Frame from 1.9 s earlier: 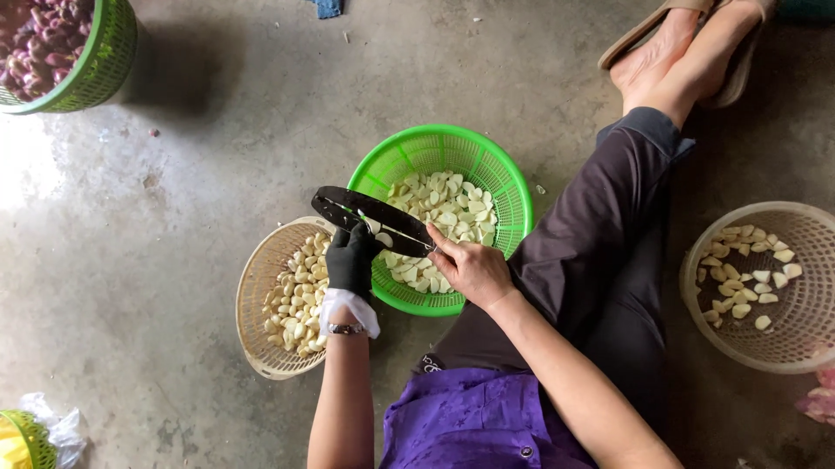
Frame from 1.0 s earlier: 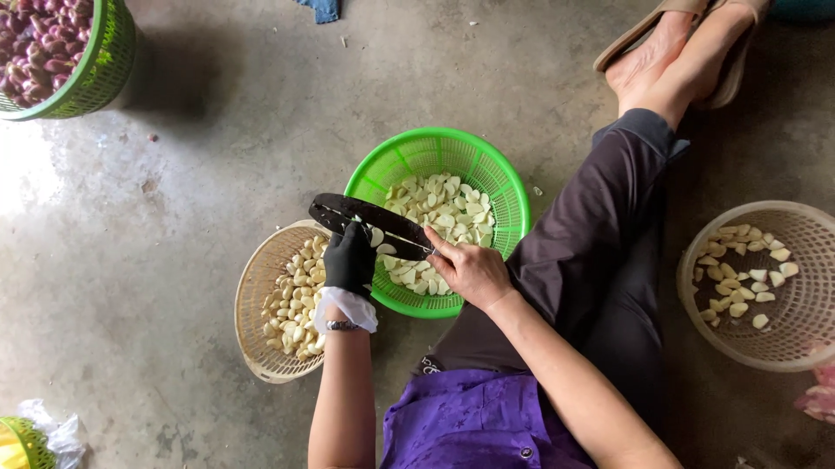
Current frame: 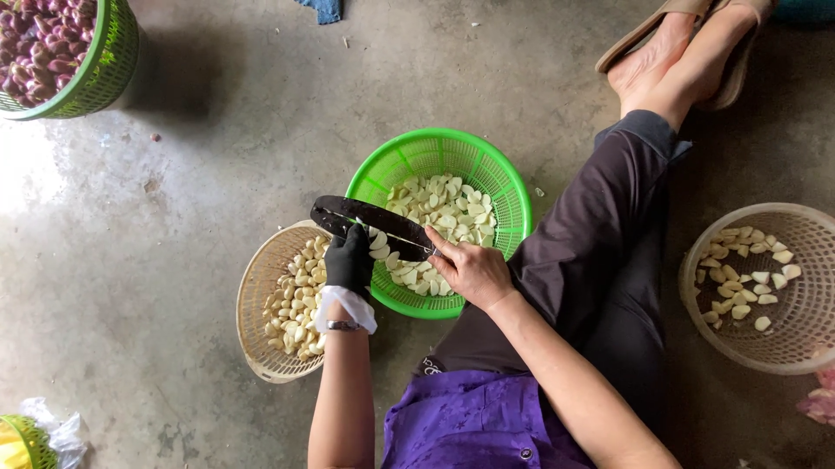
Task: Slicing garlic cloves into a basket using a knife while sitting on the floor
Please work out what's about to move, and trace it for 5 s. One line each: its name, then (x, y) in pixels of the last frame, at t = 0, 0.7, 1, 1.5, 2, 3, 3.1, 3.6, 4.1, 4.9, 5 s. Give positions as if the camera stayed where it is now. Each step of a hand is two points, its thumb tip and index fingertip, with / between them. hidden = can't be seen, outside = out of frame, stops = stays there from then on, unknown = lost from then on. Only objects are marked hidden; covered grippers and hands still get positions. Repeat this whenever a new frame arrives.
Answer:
black slotted slicing knife: (376, 228) (375, 231) (388, 207) (384, 213) (365, 235) (368, 227) (375, 214) (379, 217) (399, 224) (443, 220) (443, 220)
peeled garlic clove: hidden hidden hidden hidden (339, 243) (354, 224) (358, 209) (363, 215) (376, 222) hidden hidden
left hand: (358, 227)/(356, 229) (400, 243)/(394, 234) (324, 271)/(317, 274) (335, 257)/(331, 260) (339, 248)/(335, 244) (383, 222)/(366, 226) (383, 221)/(357, 223) (354, 219)/(353, 213) (369, 234)/(367, 230) (451, 231)/(429, 196) (535, 190)/(506, 151)
right hand: (432, 260)/(425, 228) (434, 256)/(435, 224) (438, 247)/(446, 231) (437, 249)/(444, 234) (424, 261)/(417, 236) (434, 251)/(427, 226) (435, 249)/(428, 222) (434, 251)/(428, 219) (438, 257)/(431, 223) (633, 312)/(665, 299) (671, 326)/(717, 301)

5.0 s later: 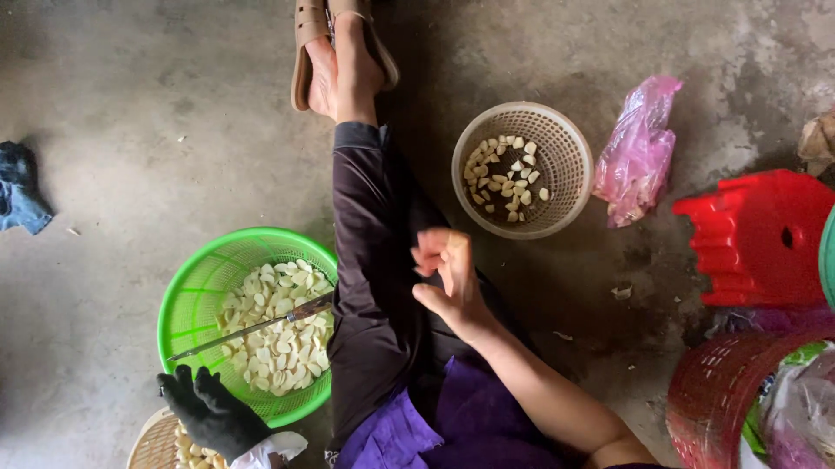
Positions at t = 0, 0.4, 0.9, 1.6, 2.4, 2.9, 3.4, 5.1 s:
black slotted slicing knife: (256, 327) (256, 327) (256, 327) (217, 346) (222, 345) (182, 385) (179, 372) (194, 362)
peeled garlic clove: hidden hidden hidden hidden (184, 434) (200, 377) (186, 375) (200, 363)
left hand: (243, 279)/(213, 258) (332, 10)/(311, 7) (218, 252)/(176, 238) outside (183, 439)/(176, 437) (222, 383)/(220, 377) (196, 390)/(202, 392) (195, 373)/(192, 370)
right hand: (420, 293)/(438, 247) (440, 284)/(440, 247) (468, 302)/(418, 273) (283, 331)/(263, 317) (281, 330)/(280, 314) (249, 366)/(255, 348) (248, 357)/(255, 352) (257, 353)/(263, 337)

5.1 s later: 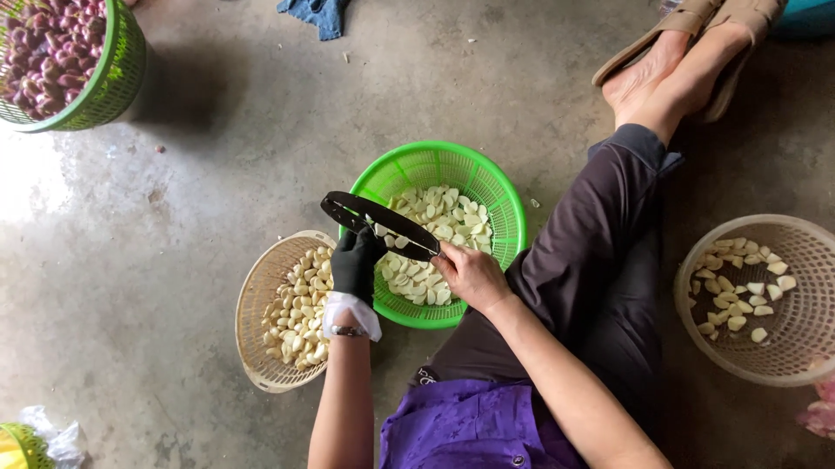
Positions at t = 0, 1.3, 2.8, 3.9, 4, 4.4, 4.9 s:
black slotted slicing knife: (385, 225) (386, 234) (390, 220) (406, 194) (407, 195) (394, 207) (414, 186)
peeled garlic clove: (372, 225) (377, 232) (435, 266) (433, 267) (423, 266) hidden hidden
left hand: (365, 230)/(363, 225) (369, 230)/(370, 232) (436, 268)/(436, 265) (431, 266)/(427, 266) (427, 268)/(417, 268) (435, 266)/(433, 254) (407, 289)/(405, 289)
right hand: (431, 257)/(438, 248) (437, 260)/(442, 237) (442, 262)/(451, 263) (445, 249)/(458, 254) (442, 252)/(455, 255) (437, 256)/(452, 260) (441, 246)/(457, 250)

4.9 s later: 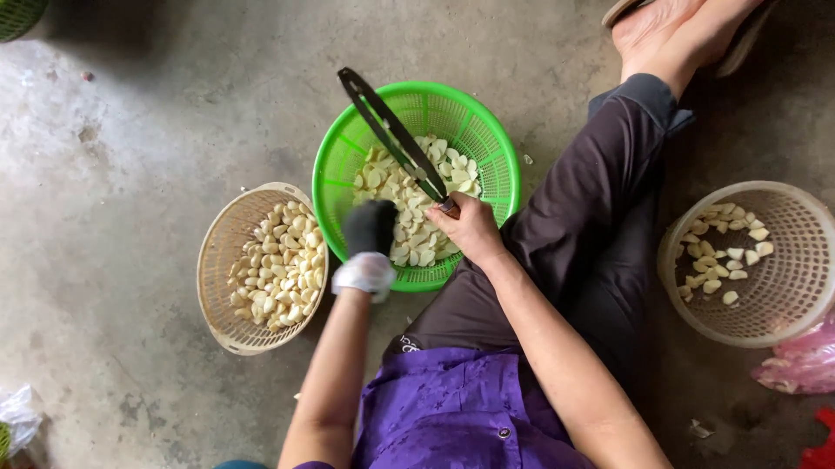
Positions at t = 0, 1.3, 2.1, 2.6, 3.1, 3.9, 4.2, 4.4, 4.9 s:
black slotted slicing knife: (397, 138) (429, 107) (356, 185) (334, 203) (333, 201) (347, 178) (343, 187) (343, 184) (357, 163)
peeled garlic clove: hidden hidden hidden (299, 212) (323, 198) (338, 183) (328, 179) (331, 179) hidden
left hand: (385, 250)/(382, 250) (729, 272)/(732, 274) (291, 238)/(285, 236) (298, 218)/(297, 214) (348, 213)/(343, 219) (347, 207)/(334, 218) (322, 191)/(323, 182) (330, 185)/(329, 184) (275, 238)/(279, 236)
right hand: (425, 207)/(442, 212) (498, 201)/(506, 195) (410, 223)/(417, 206) (398, 229)/(392, 201) (401, 227)/(393, 197) (407, 216)/(401, 183) (404, 220)/(398, 188) (402, 218)/(397, 186) (413, 210)/(414, 178)

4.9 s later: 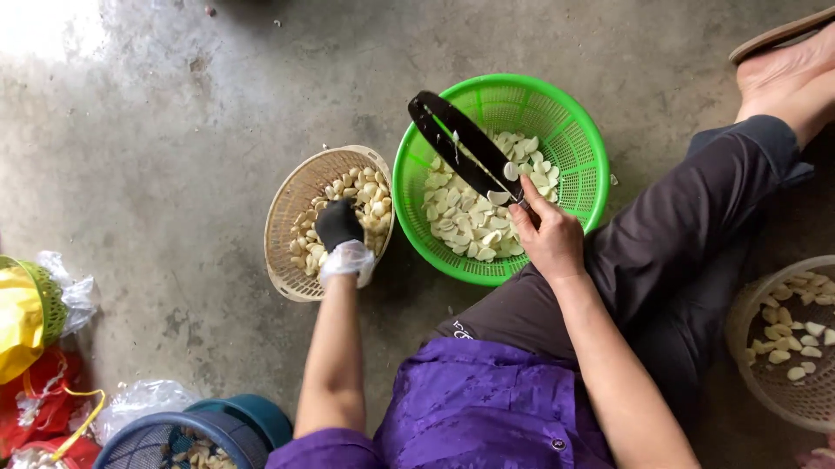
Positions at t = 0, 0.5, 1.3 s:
black slotted slicing knife: (468, 149) (440, 171) (440, 169)
peeled garlic clove: hidden (377, 189) (419, 167)
left hand: (354, 203)/(358, 202) (378, 197)/(374, 187) (425, 176)/(422, 177)
right hand: (511, 207)/(521, 176) (492, 219)/(492, 190) (496, 219)/(497, 185)

